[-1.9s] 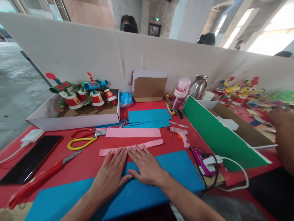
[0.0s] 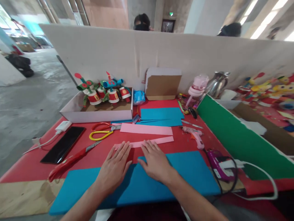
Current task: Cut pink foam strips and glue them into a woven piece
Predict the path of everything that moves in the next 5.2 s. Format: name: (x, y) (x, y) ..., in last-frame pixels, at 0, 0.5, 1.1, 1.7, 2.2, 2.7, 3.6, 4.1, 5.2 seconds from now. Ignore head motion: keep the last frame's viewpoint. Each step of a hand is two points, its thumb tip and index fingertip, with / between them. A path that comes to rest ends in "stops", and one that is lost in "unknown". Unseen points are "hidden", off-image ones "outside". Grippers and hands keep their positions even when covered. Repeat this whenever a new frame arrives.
narrow folded pink strip: (144, 143) (142, 144) (141, 143) (140, 144) (143, 143) (151, 143) (154, 116) stops
wide pink strip: (147, 130) (147, 130) (147, 130) (147, 130) (147, 130) (147, 130) (147, 130) (146, 128) (146, 150)
left hand: (128, 162)/(130, 145) (122, 163)/(123, 146) (137, 160)/(136, 145) (115, 164)/(116, 149) (118, 161)/(119, 146) (137, 144)/(141, 146) (133, 134)/(138, 133) (135, 129)/(135, 132) (130, 154)/(136, 148)
right hand: (134, 161)/(139, 144) (161, 152)/(164, 138) (147, 157)/(150, 142) (116, 171)/(122, 148) (160, 152)/(166, 138) (159, 155)/(157, 146) (159, 154)/(155, 155) (159, 154)/(155, 155) (144, 150)/(141, 148)

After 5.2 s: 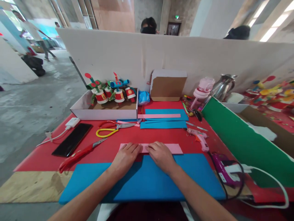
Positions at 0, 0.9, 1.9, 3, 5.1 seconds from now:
narrow folded pink strip: (159, 116) (159, 116) (160, 117) (147, 145) (139, 142)
wide pink strip: (151, 149) (159, 106) stops
left hand: (135, 152)/(140, 147) (146, 102)/(147, 104) (153, 115)/(151, 116) (131, 149)/(135, 144) (127, 144)/(129, 146)
right hand: (148, 149)/(145, 147) (144, 155)/(146, 159) (144, 154)/(147, 158) (154, 152)/(154, 145) (200, 197)/(205, 211)

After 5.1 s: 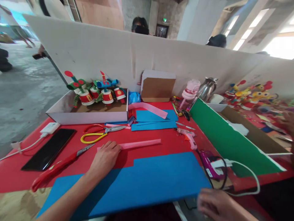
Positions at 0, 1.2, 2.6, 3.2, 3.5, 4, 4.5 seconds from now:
narrow folded pink strip: (130, 145) (138, 144) stops
left hand: (117, 148)/(120, 151) (123, 144)/(127, 143) (115, 159)/(121, 146) (118, 158)/(119, 147) (106, 155)/(107, 147) (124, 151)/(131, 144) (101, 136)/(102, 134)
right hand: (191, 195)/(195, 207) (132, 157)/(130, 147) (154, 153)/(155, 142) (147, 155)/(150, 139) (156, 151)/(160, 139) (127, 153)/(126, 139) (126, 157)/(127, 141)

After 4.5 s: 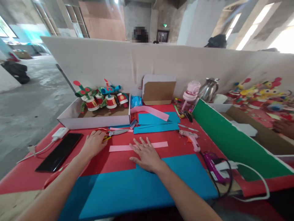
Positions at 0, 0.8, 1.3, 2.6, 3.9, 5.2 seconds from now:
narrow folded pink strip: (139, 146) (146, 144) stops
red utility knife: (60, 172) (67, 169) (70, 167) (91, 150) (97, 151) (99, 149)
left hand: (105, 139)/(106, 137) (109, 135)/(108, 137) (83, 151)/(83, 153) (96, 149)/(100, 143) (101, 151)/(106, 144) (102, 149)/(109, 144)
right hand: (129, 159)/(129, 143) (136, 155)/(136, 141) (136, 154)/(136, 141) (128, 156)/(129, 139) (127, 157)/(127, 142) (124, 156)/(125, 141)

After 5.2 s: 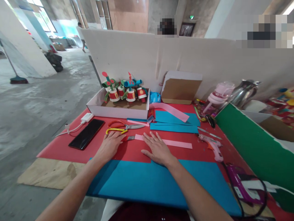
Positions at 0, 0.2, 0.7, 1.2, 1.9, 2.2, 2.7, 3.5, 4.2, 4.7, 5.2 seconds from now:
red utility knife: (123, 139) (124, 139) (124, 140) (125, 142) (126, 142) (125, 143) (130, 143) (134, 144) (136, 144) stops
left hand: (120, 139)/(126, 135) (120, 139)/(126, 135) (121, 140)/(127, 137) (122, 141)/(128, 138) (123, 142)/(128, 138) (122, 142)/(128, 139) (127, 143)/(132, 140) (131, 144)/(136, 140) (133, 145)/(138, 141) stops
right hand: (141, 150)/(141, 135) (140, 150)/(142, 135) (140, 150)/(141, 135) (140, 149)/(142, 136) (149, 149)/(145, 139) unknown

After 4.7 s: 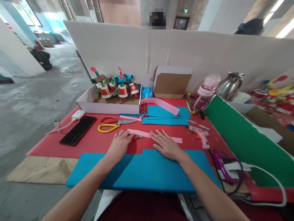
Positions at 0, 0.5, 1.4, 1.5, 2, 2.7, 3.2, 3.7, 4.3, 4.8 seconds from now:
narrow folded pink strip: (154, 136) (150, 136) (147, 135) stops
red utility knife: (132, 138) (130, 137) (129, 138) (130, 137) (133, 139) (133, 139) (136, 139) (137, 139) (139, 140) (142, 140)
left hand: (128, 139)/(133, 135) (126, 138)/(132, 135) (125, 138)/(131, 134) (126, 138)/(131, 134) (129, 139)/(135, 135) (127, 139)/(134, 135) (132, 140)/(138, 136) (134, 139)/(139, 136) (136, 140)/(140, 136) (139, 141)/(143, 137)

